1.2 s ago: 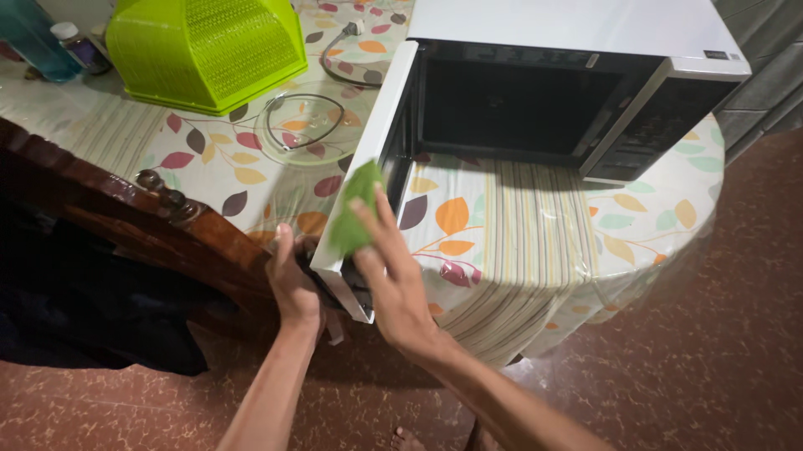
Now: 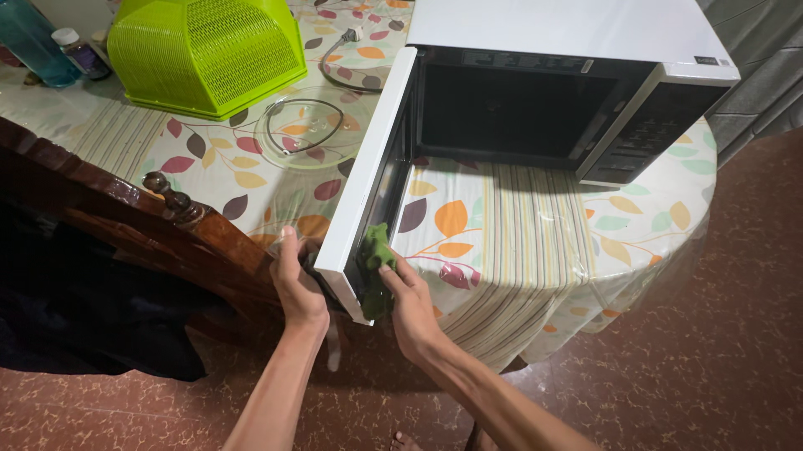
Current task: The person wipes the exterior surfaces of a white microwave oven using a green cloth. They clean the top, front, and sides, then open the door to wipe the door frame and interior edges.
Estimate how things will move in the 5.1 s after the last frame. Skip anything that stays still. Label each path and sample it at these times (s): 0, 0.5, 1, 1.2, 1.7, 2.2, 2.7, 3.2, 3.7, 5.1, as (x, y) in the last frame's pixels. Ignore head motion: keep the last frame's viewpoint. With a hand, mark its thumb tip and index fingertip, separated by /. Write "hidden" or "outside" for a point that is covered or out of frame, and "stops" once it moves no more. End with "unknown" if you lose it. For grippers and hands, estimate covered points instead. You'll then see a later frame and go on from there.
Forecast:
green cloth: (375, 261) (379, 204) (402, 123) (377, 161) (407, 151) (411, 136) (403, 124) (378, 163) (366, 166) (402, 194)
left hand: (282, 233)/(326, 250) (282, 233)/(324, 250) (291, 233)/(328, 248) (288, 234)/(326, 244) (296, 233)/(332, 244) (301, 232)/(327, 244) (292, 235)/(326, 242) (289, 234)/(325, 250) (286, 233)/(316, 249) (301, 234)/(317, 261)
right hand: (385, 268)/(377, 246) (381, 215)/(388, 183) (402, 133)/(404, 106) (383, 185)/(390, 146) (402, 156)/(389, 150) (406, 141)/(407, 128) (395, 150)/(404, 119) (375, 212)/(355, 179) (326, 210)/(314, 212) (412, 184)/(411, 163)

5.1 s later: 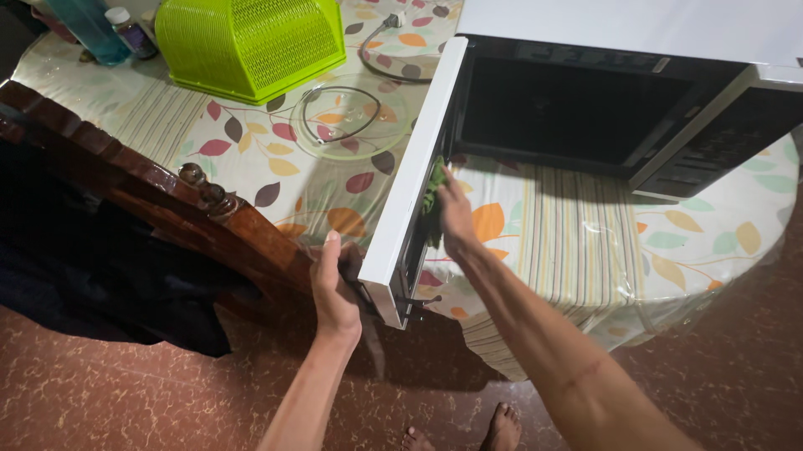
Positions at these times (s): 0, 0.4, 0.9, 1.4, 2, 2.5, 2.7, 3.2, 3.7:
green cloth: (434, 194) (406, 265) (414, 301) (408, 261) (465, 281) (490, 299) (487, 301) (487, 308) (499, 315)
white microwave door: (420, 180) (410, 181) (413, 183) (436, 175) (470, 182) (473, 178) (468, 180) (468, 183) (477, 186)
left hand: (331, 233)/(345, 263) (314, 235)/(346, 258) (321, 235)/(335, 257) (367, 259)/(396, 256) (420, 250)/(458, 261) (455, 270)/(476, 283) (450, 269)/(477, 281) (454, 271)/(485, 289) (469, 274)/(493, 285)
right hand: (446, 184)/(446, 162) (409, 274)/(406, 245) (432, 292)/(422, 273) (423, 310)/(401, 287) (471, 329)/(458, 312) (474, 330)/(503, 306) (466, 331)/(496, 315) (470, 336)/(487, 317) (482, 334)/(517, 305)

